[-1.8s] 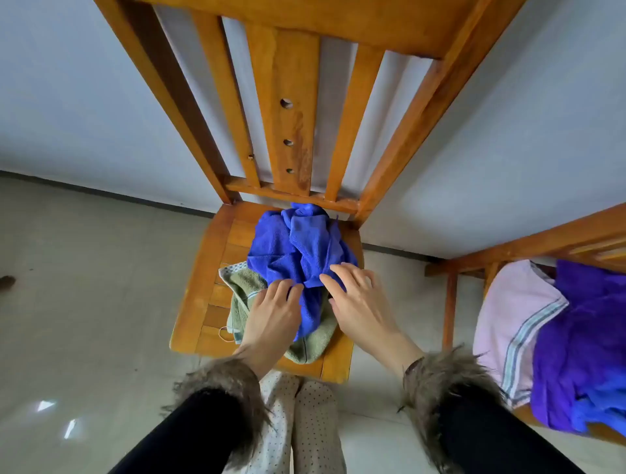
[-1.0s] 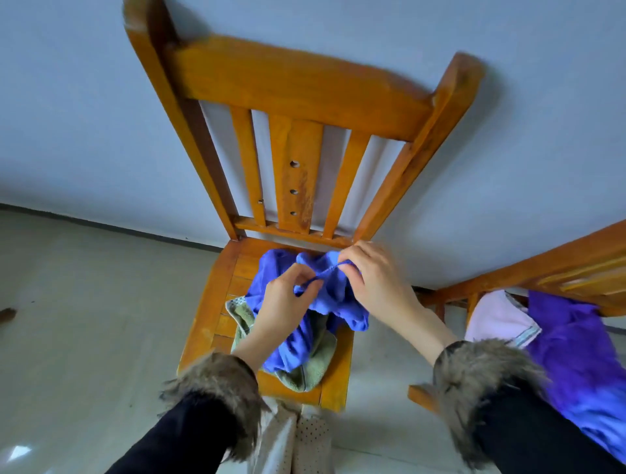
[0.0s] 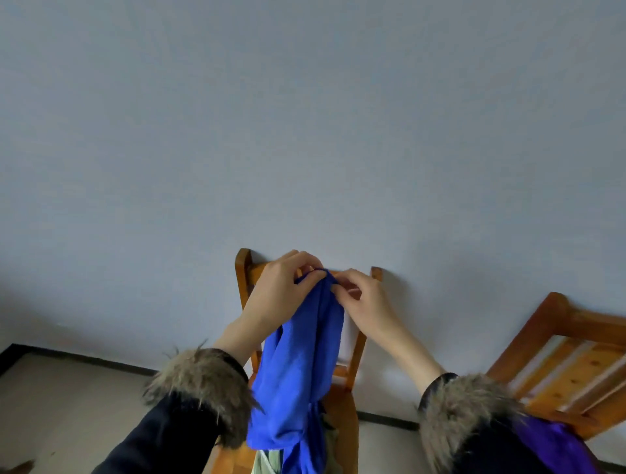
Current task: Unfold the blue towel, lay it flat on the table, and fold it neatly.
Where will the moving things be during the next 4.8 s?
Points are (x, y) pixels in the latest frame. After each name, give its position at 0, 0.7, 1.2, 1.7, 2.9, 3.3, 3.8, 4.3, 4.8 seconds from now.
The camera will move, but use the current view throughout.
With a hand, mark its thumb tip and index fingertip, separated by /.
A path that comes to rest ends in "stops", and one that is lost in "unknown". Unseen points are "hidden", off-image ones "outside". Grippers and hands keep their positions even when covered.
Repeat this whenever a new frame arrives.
blue towel: (301, 357) (281, 305) (82, 391) outside outside outside outside outside outside
left hand: (321, 270)/(326, 272) (203, 273)/(206, 276) outside outside outside outside outside outside outside
right hand: (331, 284)/(324, 282) (334, 219)/(331, 228) (129, 297)/(141, 300) outside outside outside outside outside outside

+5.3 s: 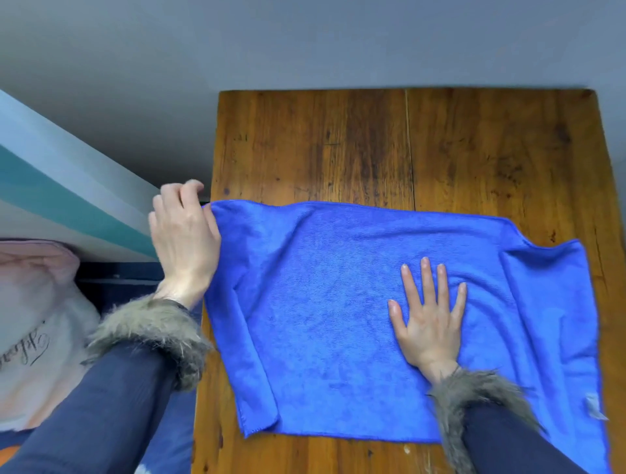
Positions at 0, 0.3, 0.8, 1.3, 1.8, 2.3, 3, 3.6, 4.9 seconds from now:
blue towel: (401, 323) (396, 321) (391, 324) (393, 321) (395, 321) (391, 319) (403, 326) (412, 322) (415, 324)
left hand: (201, 207)/(194, 191) (276, 293)/(260, 258) (215, 312)/(204, 291) (196, 309)/(197, 308) (188, 313)/(168, 288) (372, 346)/(370, 302) (479, 349)/(477, 304) (506, 347)/(506, 301) (610, 402)/(563, 378)
right hand: (393, 300)/(407, 267) (394, 299)/(407, 267) (394, 301)/(407, 269) (307, 322)/(315, 285) (307, 323)/(314, 286) (420, 341)/(427, 304) (582, 318)/(598, 306) outside (598, 241)/(592, 240)

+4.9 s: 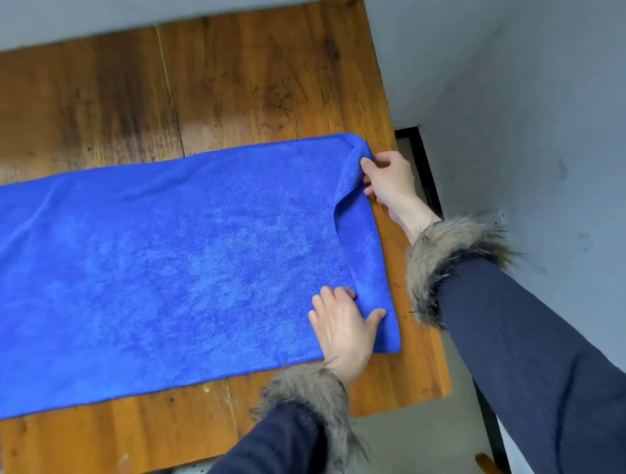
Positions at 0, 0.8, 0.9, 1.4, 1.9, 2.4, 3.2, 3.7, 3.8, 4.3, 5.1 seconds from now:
blue towel: (176, 274) (162, 282) (141, 291) outside outside (60, 302) (181, 340) (212, 342) (213, 342) (175, 363) (216, 330)
left hand: (380, 303)/(352, 292) (318, 320)/(313, 323) (285, 323)/(268, 333) outside outside (16, 367)/(7, 366) (90, 291)/(91, 278) (92, 289)/(90, 285) (84, 288)/(87, 290) outside/(11, 296) (89, 258)/(89, 256)
right hand: (364, 156)/(368, 156) (330, 175)/(330, 171) (297, 169)/(299, 166) outside outside (22, 246)/(13, 209) (230, 271)/(257, 234) (273, 230)/(276, 210) (276, 228)/(283, 217) (277, 204)/(281, 204) (265, 189)/(268, 189)

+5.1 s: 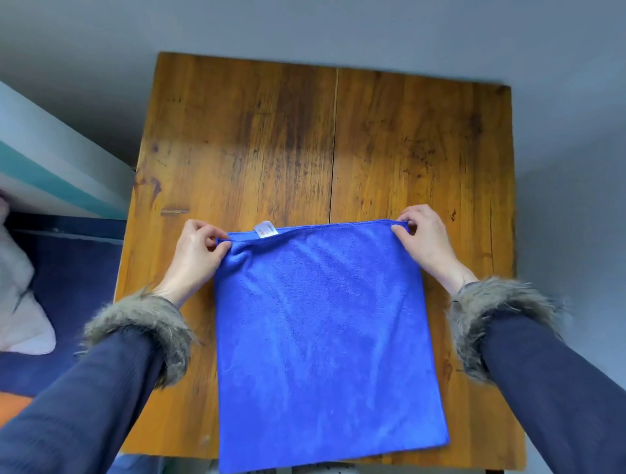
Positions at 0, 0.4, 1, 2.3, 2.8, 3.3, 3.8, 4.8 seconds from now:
blue towel: (325, 340) (326, 340) (314, 329) (271, 143) outside (310, 325) (313, 284) (316, 260)
left hand: (227, 243)/(227, 241) (227, 241)/(228, 241) (161, 197)/(164, 196) outside outside (169, 338)/(177, 344) (195, 225)/(202, 223) (222, 199)/(228, 196)
right hand: (395, 226)/(395, 226) (399, 228)/(402, 232) (479, 202)/(483, 206) outside outside (436, 349)/(437, 347) (435, 252)/(434, 249) (416, 214)/(417, 216)

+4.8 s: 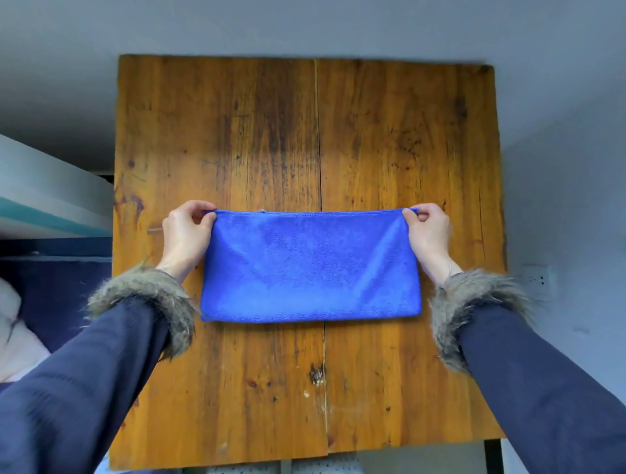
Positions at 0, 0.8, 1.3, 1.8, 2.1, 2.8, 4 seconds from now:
left hand: (209, 212)/(215, 208) (268, 256)/(261, 223) (287, 293)/(283, 258) (254, 247)/(247, 213) (246, 241)/(242, 210) (214, 262)/(207, 263) (226, 273)/(228, 257)
right hand: (408, 208)/(409, 210) (362, 248)/(375, 220) (333, 285)/(342, 252) (379, 236)/(396, 206) (378, 231)/(398, 202) (281, 278)/(289, 245) (295, 276)/(299, 241)

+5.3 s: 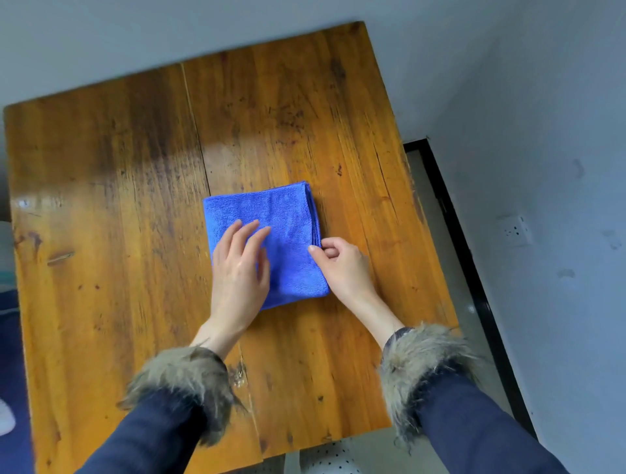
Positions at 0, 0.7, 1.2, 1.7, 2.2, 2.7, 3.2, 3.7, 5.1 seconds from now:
blue towel: (266, 246) (265, 245) (264, 261) (257, 284) (265, 284) (263, 279) (268, 277) (267, 278) (264, 312)
left hand: (259, 252)/(264, 229) (249, 245)/(238, 218) (216, 224)/(208, 226) (189, 272)/(184, 278) (227, 225)/(228, 226) (218, 226)/(220, 210) (259, 269)/(255, 234) (219, 327)/(202, 332) (218, 326)/(206, 298)
right hand: (311, 246)/(316, 246) (303, 203)/(300, 197) (306, 256)/(318, 243) (313, 262)/(328, 250) (321, 252)/(321, 262) (300, 251)/(311, 232) (283, 272)/(298, 236) (284, 329)/(292, 296) (298, 290)/(298, 287)

